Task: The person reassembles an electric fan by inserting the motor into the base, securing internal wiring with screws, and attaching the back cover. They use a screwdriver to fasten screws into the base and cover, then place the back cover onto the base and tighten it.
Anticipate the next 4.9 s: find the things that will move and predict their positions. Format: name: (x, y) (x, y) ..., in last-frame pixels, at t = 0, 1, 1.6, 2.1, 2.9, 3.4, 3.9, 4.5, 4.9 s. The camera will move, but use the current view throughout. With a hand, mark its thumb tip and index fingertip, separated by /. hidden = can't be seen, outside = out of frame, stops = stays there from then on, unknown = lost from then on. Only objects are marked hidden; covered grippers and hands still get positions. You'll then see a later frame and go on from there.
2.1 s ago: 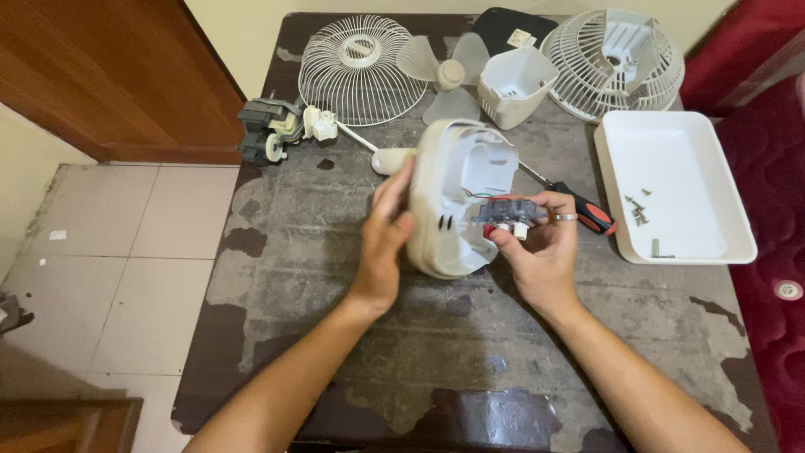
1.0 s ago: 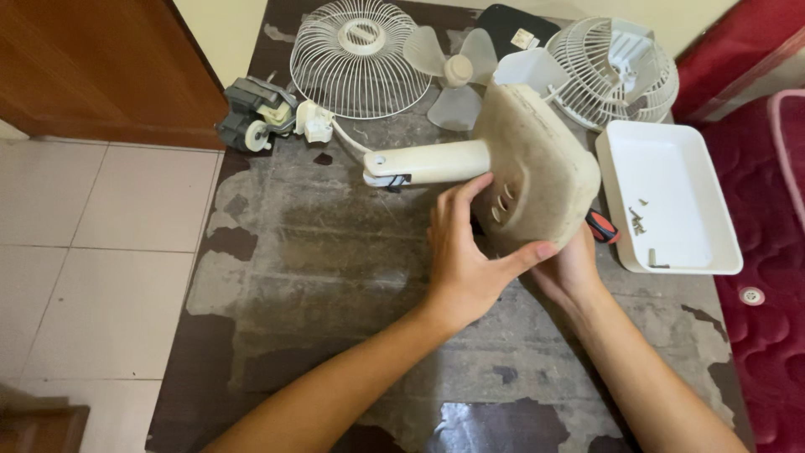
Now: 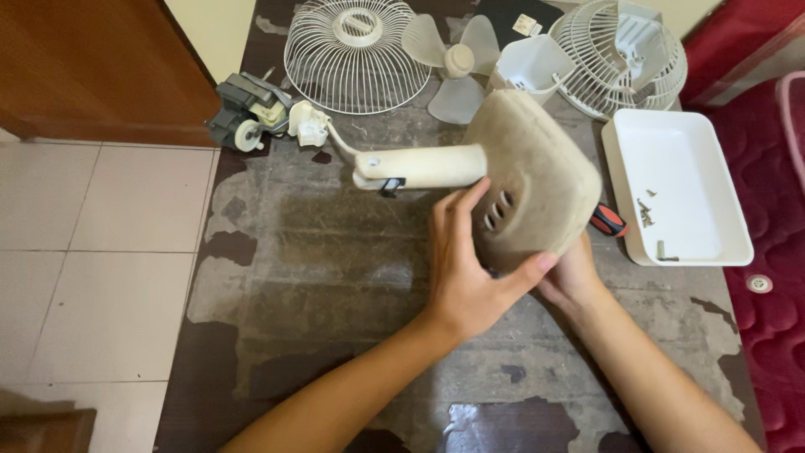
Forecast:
cream plastic fan base with neck: (522, 176) (505, 188) (504, 186) (488, 184) (482, 193) (466, 189) (476, 199) (501, 171) (529, 160)
gray push-button switch block: hidden (508, 214) (494, 211) (470, 206) (453, 214) (446, 219) (458, 231) hidden hidden
left hand: (552, 260)/(481, 180) (476, 257)/(455, 192) (477, 256)/(453, 197) (471, 246)/(458, 212) (457, 217)/(423, 174) (430, 209)/(394, 185) (440, 233)/(401, 209) (389, 163)/(388, 132) (390, 168)/(379, 156)
right hand: (549, 194)/(519, 173) (470, 235)/(530, 205) (479, 227)/(507, 197) (477, 248)/(476, 211) (463, 263)/(455, 231) (486, 242)/(512, 225) (481, 235)/(536, 180) (519, 207)/(494, 191) (531, 206)/(507, 192)

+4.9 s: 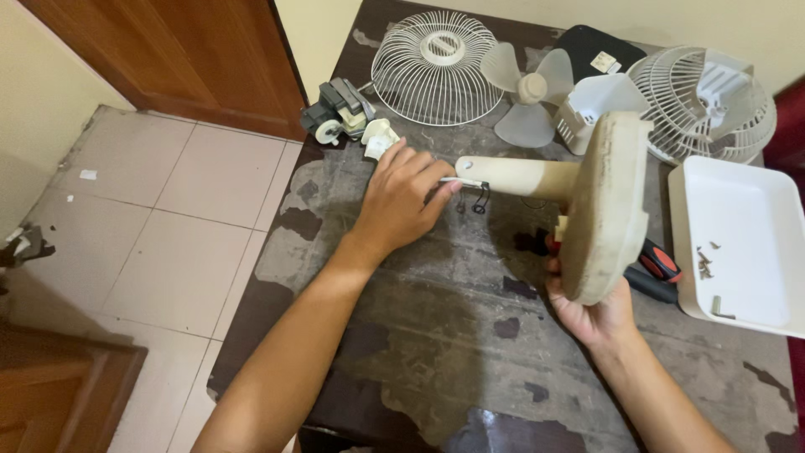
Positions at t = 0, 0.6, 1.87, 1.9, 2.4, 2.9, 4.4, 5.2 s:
cream plastic fan base with neck: (595, 201) (560, 223) (507, 273) (507, 275) (508, 292) (485, 297) (563, 206) (562, 211)
gray push-button switch block: hidden (552, 257) (513, 299) (513, 300) (495, 310) (477, 321) hidden hidden
left hand: (458, 187)/(449, 175) (445, 192)/(457, 156) (494, 302)/(483, 280) (490, 302)/(482, 280) (492, 320)/(495, 315) (458, 323)/(468, 312) (438, 185)/(430, 186) (454, 200)/(440, 166)
right hand: (590, 246)/(566, 229) (570, 261)/(569, 236) (505, 302)/(568, 233) (505, 302)/(569, 233) (510, 315)/(562, 247) (499, 321)/(525, 250) (566, 252)/(546, 235) (564, 251)/(540, 229)

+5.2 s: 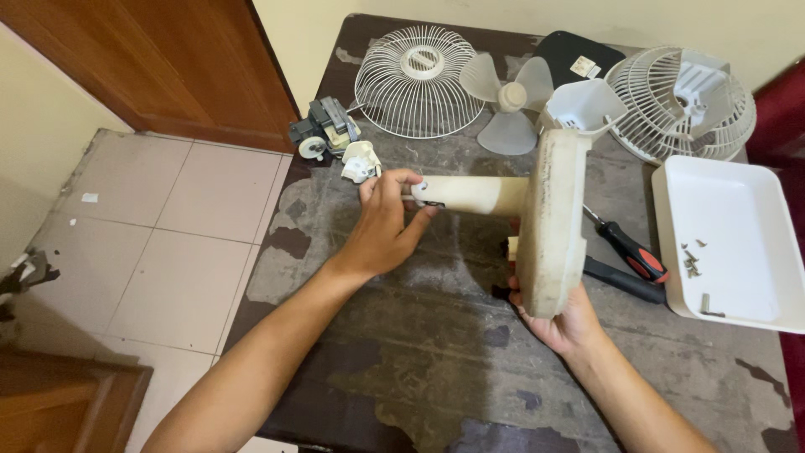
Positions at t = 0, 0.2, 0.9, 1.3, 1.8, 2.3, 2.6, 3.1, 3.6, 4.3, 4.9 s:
cream plastic fan base with neck: (545, 216) (545, 218) (539, 222) (556, 223) (570, 229) (580, 227) (575, 226) (548, 228) (490, 253) (491, 256) (495, 245)
gray fan motor: (323, 130) (323, 130) (323, 130) (323, 130) (335, 155) (346, 165) stops
white cable with plastic motor bracket: (361, 161) (360, 162) (362, 165) (366, 165) (372, 184) (393, 186) (386, 178) (395, 180) (403, 181) stops
left hand: (435, 212)/(418, 179) (432, 214)/(414, 178) (437, 212)/(418, 178) (405, 214)/(409, 205) (429, 208)/(432, 198) (423, 225)/(421, 208) (430, 215)/(422, 207) (435, 217)/(430, 194) (490, 299)/(496, 272) (468, 285)/(436, 210) (470, 277)/(440, 211)
right hand: (549, 257)/(525, 235) (550, 258)/(524, 238) (542, 266)/(520, 251) (553, 260)/(527, 241) (557, 269)/(535, 250) (581, 262)/(551, 246) (577, 268)/(552, 259) (560, 263)/(535, 248) (499, 285)/(531, 240) (493, 293)/(537, 232) (496, 282)/(544, 230)

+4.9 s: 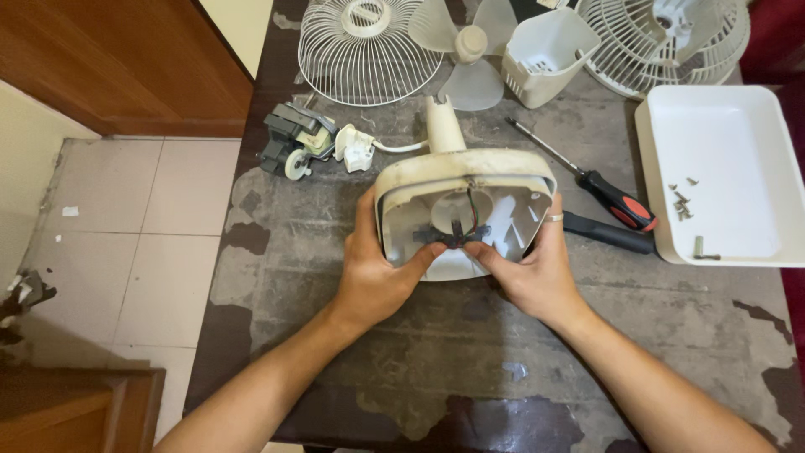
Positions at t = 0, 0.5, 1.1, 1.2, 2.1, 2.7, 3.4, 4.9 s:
cream plastic fan base with neck: (463, 208) (461, 196) (461, 192) (466, 192) (453, 185) (466, 191) stops
gray push-button switch block: (453, 235) (455, 223) (468, 224) (472, 225) (471, 215) (474, 220) (465, 220) (467, 217)
left hand: (439, 246)/(395, 179) (440, 237)/(386, 166) (453, 238)/(477, 230) (465, 245)/(476, 234) (447, 237)/(471, 225) (449, 244)/(476, 226) (451, 236)/(469, 218) (453, 233)/(476, 216)
right hand: (471, 246)/(516, 182) (478, 236)/(514, 170) (480, 236)/(534, 168) (485, 235)/(546, 167) (705, 224)/(716, 218) (571, 247)/(573, 236) (503, 231)/(504, 224) (501, 229)/(507, 222)

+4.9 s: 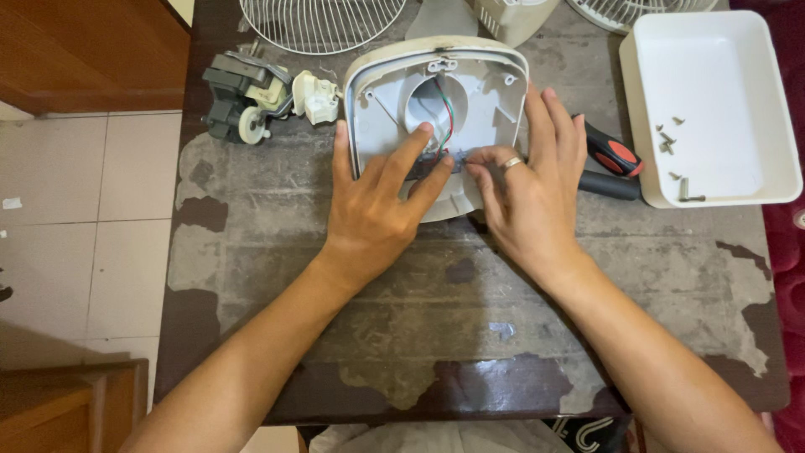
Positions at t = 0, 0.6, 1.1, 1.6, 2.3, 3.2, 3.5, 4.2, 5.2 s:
red and black screwdriver: (597, 142) (597, 142) (597, 142) (597, 142) (597, 142) (597, 142) (589, 134) (666, 254) (618, 258)
right hand: (475, 175)/(481, 168) (472, 170)/(479, 164) (470, 167)/(478, 160) (475, 159)/(479, 151) (468, 159)/(474, 153) (589, 143)/(606, 119) (590, 149)/(606, 127) (680, 244)/(710, 249) (610, 245)/(649, 265)

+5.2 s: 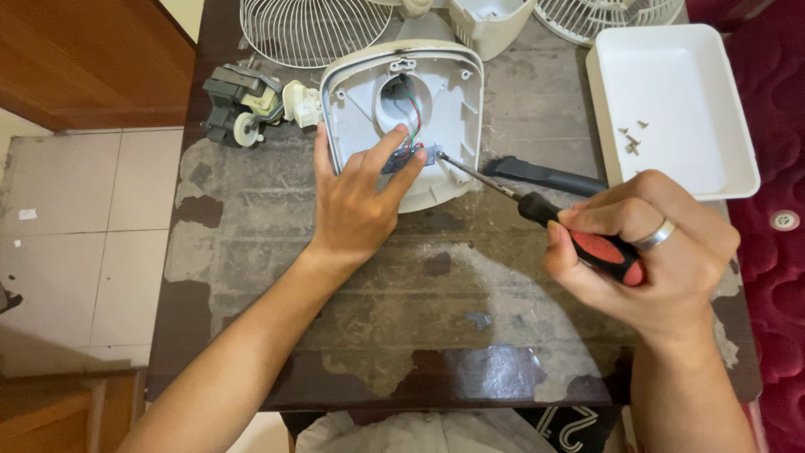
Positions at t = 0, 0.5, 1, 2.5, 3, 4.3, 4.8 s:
red and black screwdriver: (548, 216) (505, 215) (497, 216) (483, 234) (478, 236) stops
right hand: (552, 212)/(584, 228) (489, 243)/(526, 235) (501, 236)/(524, 239) (473, 307)/(500, 295) (473, 304)/(494, 304) (464, 282)/(488, 298) (470, 282)/(491, 299)

